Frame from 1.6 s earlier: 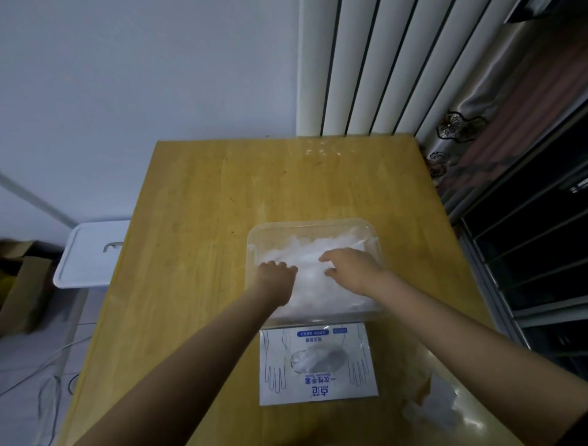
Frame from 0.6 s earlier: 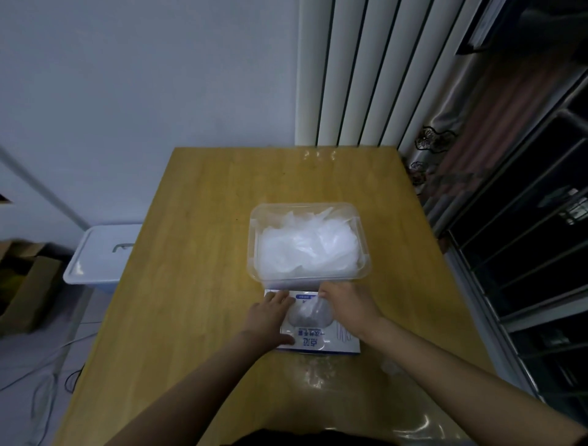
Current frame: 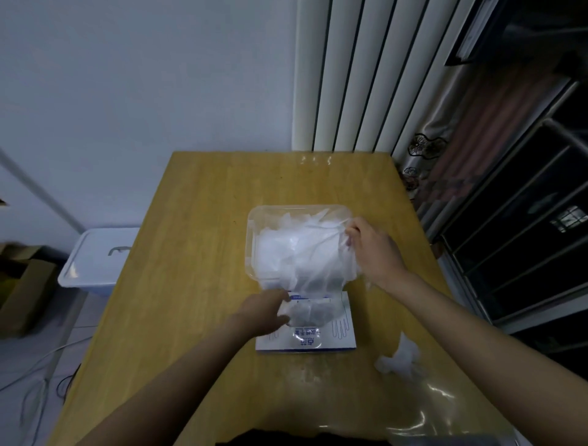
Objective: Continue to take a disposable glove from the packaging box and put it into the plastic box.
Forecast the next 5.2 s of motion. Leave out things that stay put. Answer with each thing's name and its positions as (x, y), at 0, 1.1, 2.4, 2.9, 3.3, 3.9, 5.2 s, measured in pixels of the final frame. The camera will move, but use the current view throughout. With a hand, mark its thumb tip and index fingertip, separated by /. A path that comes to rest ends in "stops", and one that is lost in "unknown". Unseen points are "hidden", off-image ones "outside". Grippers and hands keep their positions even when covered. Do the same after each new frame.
clear disposable glove: (319, 257) (307, 230) (298, 247) (300, 252) (301, 257) hidden hidden
clear disposable glove: hidden (308, 312) (308, 312) (308, 312) (308, 312) (308, 312) (318, 264)
left hand: (291, 314)/(292, 294) (291, 217)/(295, 205) (266, 250)/(276, 251) (279, 265)/(293, 240) (272, 268)/(291, 245) (288, 268)/(306, 257) (279, 301)/(289, 282)
right hand: (353, 226)/(349, 236) (313, 214)/(317, 176) (306, 257)/(305, 250) (305, 262)/(296, 236) (312, 267)/(301, 242) (309, 257)/(314, 263) (349, 235)/(351, 243)

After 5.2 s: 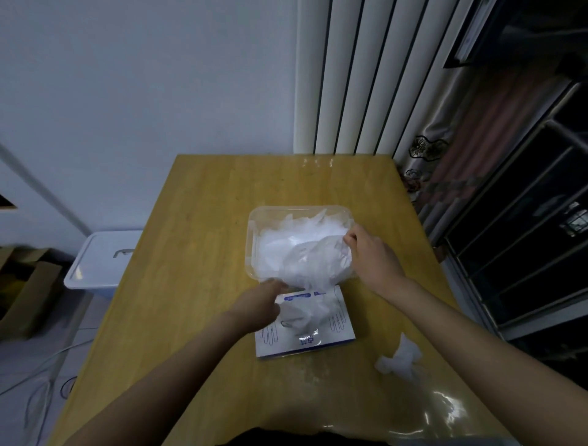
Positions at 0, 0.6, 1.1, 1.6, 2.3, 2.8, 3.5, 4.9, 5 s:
clear disposable glove: (318, 263) (318, 261) (307, 252) (313, 240) (299, 243) (299, 247) (300, 252) hidden hidden
clear disposable glove: hidden hidden hidden (304, 313) (304, 313) (304, 313) (304, 313) (304, 300) (300, 298)
left hand: (279, 300)/(289, 281) (305, 226)/(305, 231) (313, 212)/(305, 206) (296, 227)/(296, 235) (268, 229)/(274, 222) (268, 244)/(283, 228) (274, 251)/(278, 242) (297, 274)/(293, 277) (299, 272)/(295, 276)
right hand: (348, 235)/(349, 242) (341, 237)/(341, 246) (318, 231)/(316, 236) (326, 226)/(324, 240) (315, 231)/(324, 247) (305, 252)/(287, 246) (311, 252)/(300, 236) (315, 282)/(311, 280) (300, 300)/(303, 277)

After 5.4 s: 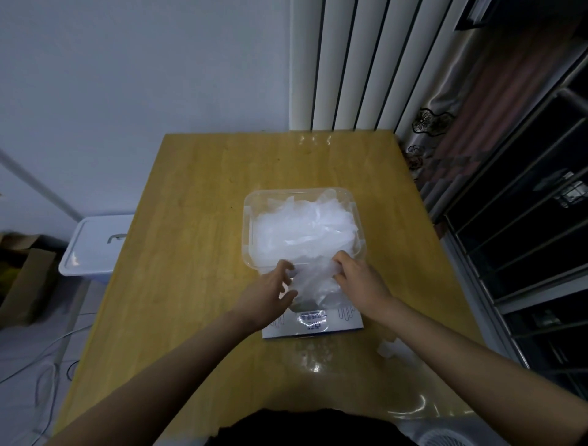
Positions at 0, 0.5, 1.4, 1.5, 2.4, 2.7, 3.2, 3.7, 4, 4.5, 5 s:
clear disposable glove: (315, 280) (320, 289) (317, 285) (313, 289) (338, 273) (354, 251) (328, 245) (311, 231) (310, 233) (303, 219) (296, 225)
left hand: (299, 288)/(295, 269) (294, 328)/(302, 295) (301, 332)/(306, 306) (300, 303)/(297, 298) (310, 329)/(310, 309) (302, 334)/(309, 305) (321, 237)/(306, 208) (294, 221)/(296, 226) (279, 209)/(276, 217) (263, 180)/(263, 186) (257, 213)/(261, 196)
right hand: (332, 271)/(334, 268) (339, 273)/(330, 272) (336, 274)/(332, 272) (331, 278)/(331, 278) (355, 257)/(350, 255) (383, 239)/(370, 234) (331, 221)/(323, 224) (305, 249)/(327, 207) (341, 208)/(337, 220) (330, 208)/(329, 206) (324, 196)/(314, 184)

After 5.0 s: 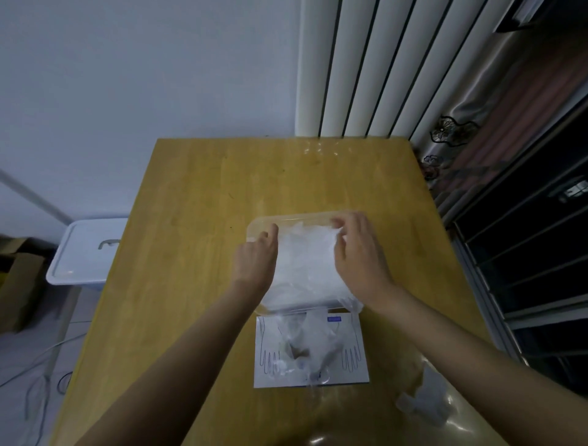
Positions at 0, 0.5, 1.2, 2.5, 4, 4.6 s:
clear disposable glove: (317, 341) (317, 341) (317, 341) (317, 339) (365, 288) (336, 284)
left hand: (261, 244)/(266, 224) (266, 265)/(282, 250) (288, 300)/(298, 254) (304, 357)/(311, 320) (313, 348)/(314, 344) (314, 268)/(310, 277)
right hand: (341, 233)/(330, 219) (325, 273)/(311, 248) (336, 278)/(318, 256) (327, 333)/(325, 339) (403, 266)/(396, 274) (359, 275)/(351, 284)

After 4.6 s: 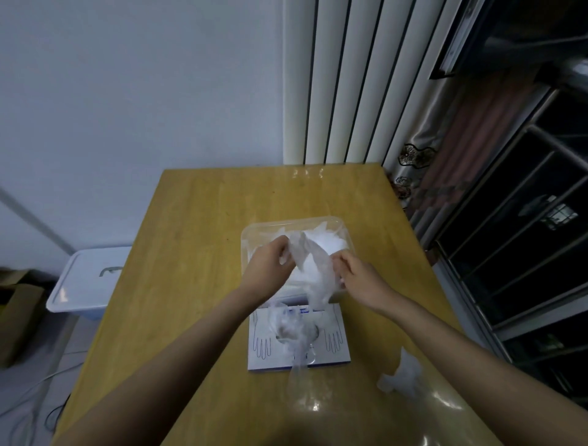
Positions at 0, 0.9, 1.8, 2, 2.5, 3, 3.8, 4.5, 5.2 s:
clear disposable glove: (313, 266) (295, 241) (296, 253) (294, 254) (297, 268) (298, 271) hidden hidden hidden
clear disposable glove: (295, 334) (295, 334) (295, 334) (295, 334) (295, 334) (295, 334) (295, 334) (293, 325) (316, 300)
left hand: (295, 253)/(292, 259) (275, 248)/(266, 251) (264, 238)/(261, 237) (257, 251)/(266, 237) (285, 282)/(290, 251) (274, 282)/(285, 260) (276, 343)/(282, 322) (284, 311)/(280, 316) (313, 313)/(306, 272)
right hand: (332, 257)/(327, 267) (313, 244)/(319, 235) (309, 238)/(319, 246) (306, 230)/(308, 222) (307, 267)/(290, 244) (308, 275)/(300, 255) (297, 338)/(294, 311) (284, 338)/(289, 319) (317, 295)/(314, 308)

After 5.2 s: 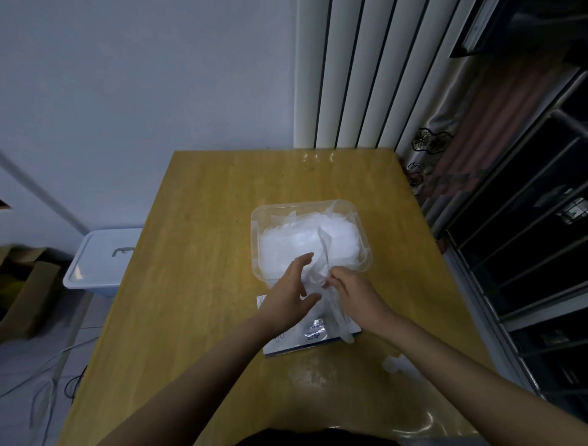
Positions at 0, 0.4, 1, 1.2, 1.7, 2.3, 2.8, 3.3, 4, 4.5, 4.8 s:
clear disposable glove: (325, 281) (329, 269) (335, 262) (333, 254) (330, 256) (332, 240) (319, 186) (317, 233) (309, 250) (310, 240) (310, 240)
left hand: (322, 293)/(315, 254) (315, 272)/(309, 274) (322, 253)/(331, 224) (317, 221)/(305, 236) (304, 245)/(316, 222) (304, 229)/(304, 198) (292, 178)/(294, 173) (280, 231)/(294, 234) (279, 268)/(297, 249) (288, 240)/(302, 227) (294, 306)/(309, 294)
right hand: (326, 276)/(322, 288) (346, 241)/(341, 254) (331, 233)/(328, 246) (344, 232)/(339, 241) (329, 249)/(327, 236) (332, 199)/(333, 221) (350, 166)/(340, 162) (347, 238)/(320, 237) (326, 263)/(314, 239) (312, 240)/(309, 241) (311, 316)/(305, 296)

